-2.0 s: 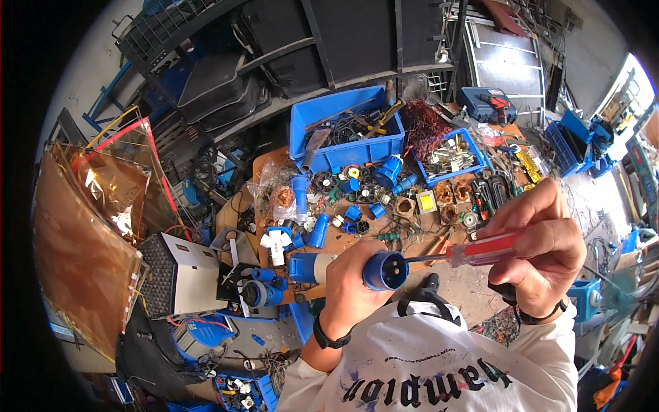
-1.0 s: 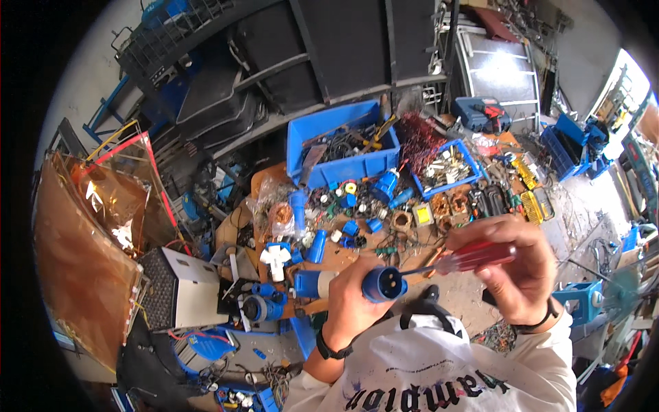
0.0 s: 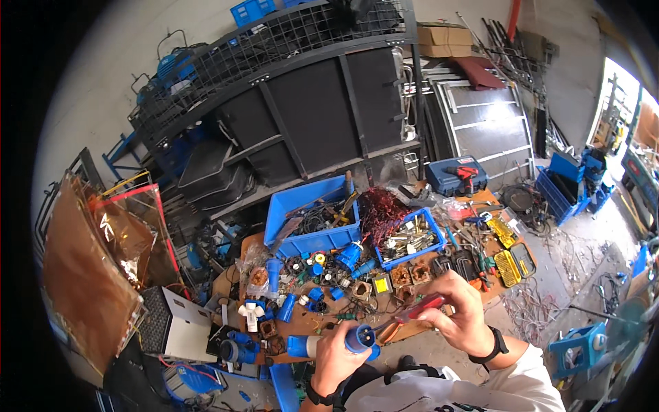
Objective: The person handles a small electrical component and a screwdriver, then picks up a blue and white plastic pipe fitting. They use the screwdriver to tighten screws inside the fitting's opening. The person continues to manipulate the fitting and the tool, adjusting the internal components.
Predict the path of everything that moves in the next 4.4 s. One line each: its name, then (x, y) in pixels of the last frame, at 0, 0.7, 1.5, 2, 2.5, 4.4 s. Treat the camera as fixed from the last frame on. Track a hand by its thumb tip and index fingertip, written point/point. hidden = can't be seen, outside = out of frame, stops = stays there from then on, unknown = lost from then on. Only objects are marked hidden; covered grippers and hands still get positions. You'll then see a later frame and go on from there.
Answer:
red-handled screwdriver: (411, 313) (423, 302) (428, 301) (430, 308) (430, 307) (425, 312)
left hand: (369, 344)/(357, 327) (378, 336)/(363, 319) (379, 336)/(367, 316) (376, 338)/(363, 319) stops
right hand: (414, 318)/(422, 294) (434, 312)/(441, 276) (442, 327)/(446, 272) (452, 319)/(456, 284) (454, 310)/(454, 285) (455, 315)/(452, 277)

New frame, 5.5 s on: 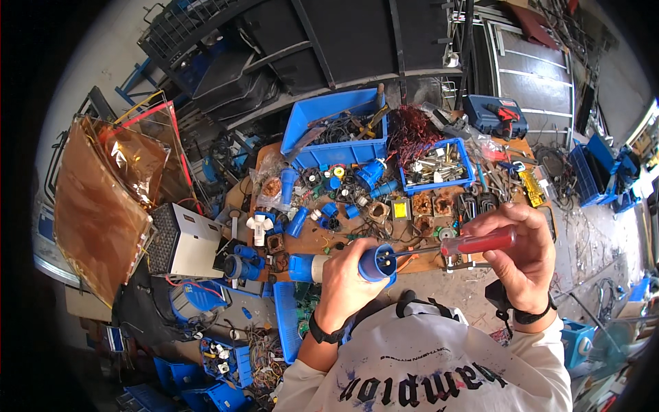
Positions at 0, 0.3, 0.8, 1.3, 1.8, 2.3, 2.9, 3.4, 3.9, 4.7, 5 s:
red-handled screwdriver: (459, 245) (458, 244) (468, 239) (487, 238) (477, 249) (476, 252) (476, 254) (479, 246) (475, 247) (474, 251) (469, 248)
right hand: (485, 259)/(502, 202) (477, 254)/(488, 216) (463, 265)/(470, 211) (483, 255)/(488, 210) (490, 262)/(499, 218) (488, 271)/(513, 218) (489, 281)/(502, 244) (494, 263)/(500, 235) (490, 253)/(499, 226) (482, 269)/(492, 228) (480, 261)/(486, 233)

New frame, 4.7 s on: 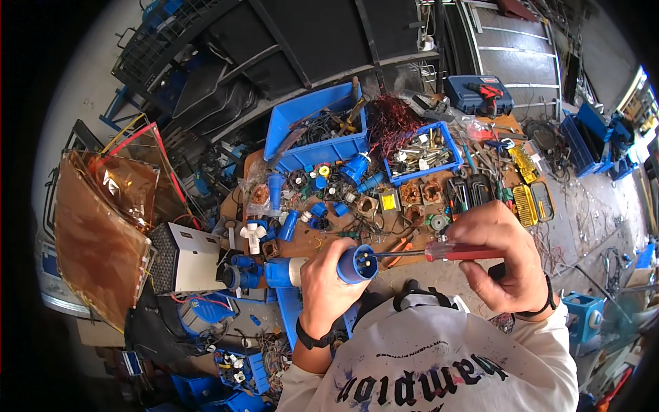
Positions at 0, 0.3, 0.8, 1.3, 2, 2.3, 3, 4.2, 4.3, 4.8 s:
blue and white industrial plug splitter: (349, 266) (348, 266) (348, 268) (338, 277) (294, 270) (271, 266) (257, 254) (248, 268) (241, 270) (237, 272)
red-handled screwdriver: (443, 251) (441, 247) (437, 247) (410, 246) (319, 239) (283, 248) (285, 257) (257, 306) (257, 310) (261, 312)
right hand: (456, 269)/(459, 226) (455, 258)/(457, 229) (454, 271)/(480, 223) (423, 266)/(432, 225) (341, 257)/(339, 212) (295, 259)/(293, 226) (293, 281)/(317, 252) (265, 335)/(275, 331) (263, 340)/(277, 331) (261, 345)/(295, 324)

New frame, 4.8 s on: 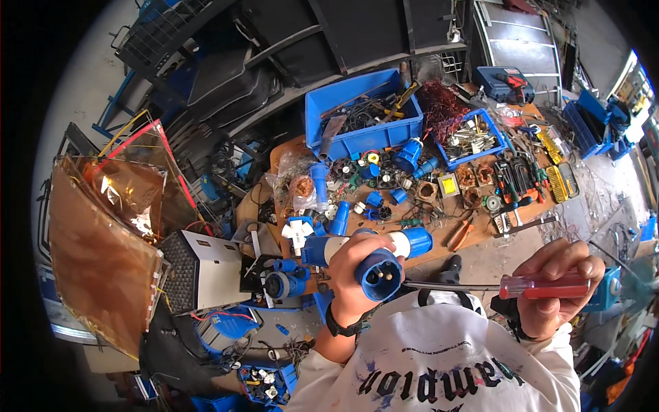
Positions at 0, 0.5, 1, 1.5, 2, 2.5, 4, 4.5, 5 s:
blue and white industrial plug splitter: (372, 269) (379, 267) (381, 267) (382, 267) (374, 267) (370, 262) (375, 258) (379, 253) (373, 254)
red-handled screwdriver: (509, 287) (488, 288) (478, 297) (479, 298) (462, 292) (452, 284) (454, 272) (455, 253) (446, 256)
left hand: (401, 259)/(384, 243) (405, 257)/(393, 241) (408, 260)/(396, 241) (405, 258)/(395, 243) (396, 255)/(386, 242) (384, 253)/(378, 239) (410, 268)/(382, 238) (406, 259)/(384, 234) (405, 254)/(380, 233)
right hand: (536, 319)/(585, 261) (494, 324)/(548, 281) (472, 329)/(504, 302) (468, 327)/(504, 297) (479, 316)/(482, 304) (455, 320)/(466, 278) (456, 306)/(480, 260) (462, 279)/(476, 237) (462, 283)/(468, 255)

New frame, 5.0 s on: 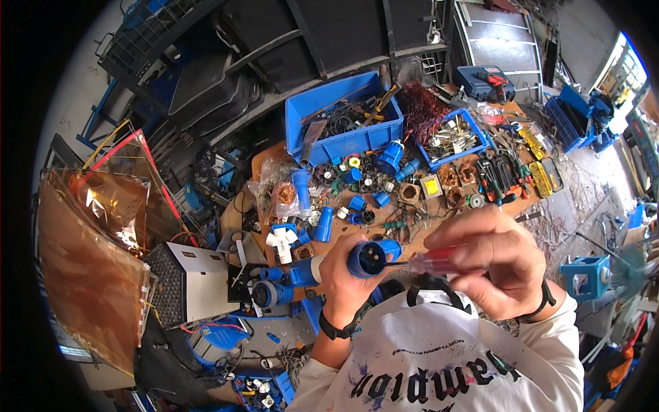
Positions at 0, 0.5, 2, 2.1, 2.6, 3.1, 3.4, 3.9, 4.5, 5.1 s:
blue and white industrial plug splitter: (358, 261) (355, 262) (468, 233) (469, 231) (480, 231) (493, 232) (489, 233) (488, 238) stops
red-handled screwdriver: (431, 263) (407, 277) (572, 193) (574, 195) (584, 189) (592, 198) (588, 203) (597, 200) (594, 199) (598, 202)
left hand: (391, 259)/(364, 239) (386, 254)/(362, 243) (482, 229)/(470, 211) (483, 227)/(471, 209) (493, 232)/(482, 212) (501, 224)/(496, 208) (497, 224)/(492, 209) (497, 227)/(491, 212) stops
right hand: (449, 288)/(454, 261) (443, 324)/(436, 316) (579, 215)/(582, 191) (585, 210)/(588, 192) (591, 209)/(592, 192) (600, 219)/(598, 199) (598, 215)/(603, 197) (605, 222)/(612, 191) (604, 217)/(609, 199) (612, 215)/(615, 198)

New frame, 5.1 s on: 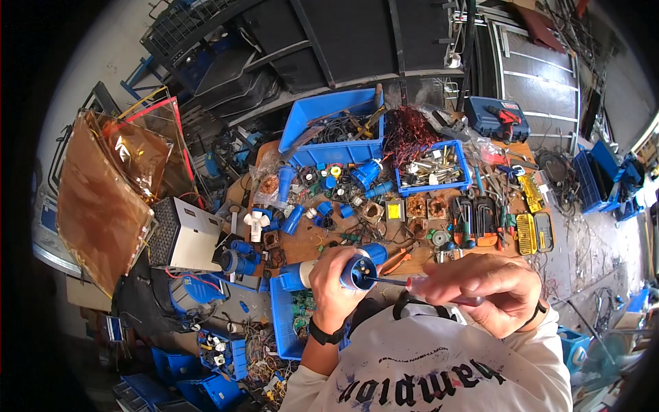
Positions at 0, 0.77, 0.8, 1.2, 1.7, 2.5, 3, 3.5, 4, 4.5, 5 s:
red-handled screwdriver: (419, 285) (429, 293) (429, 293) (440, 277) (444, 273) (443, 279) (447, 278) (444, 276) (447, 269) (461, 255) (448, 249)
right hand: (465, 315)/(455, 294) (447, 335)/(445, 300) (447, 335)/(445, 303) (460, 304)/(456, 270) (465, 296)/(469, 245) (457, 307)/(467, 260) (455, 310)/(472, 255) (453, 305)/(456, 274) (450, 303)/(460, 245) (481, 271)/(507, 228) (461, 264)/(476, 227)

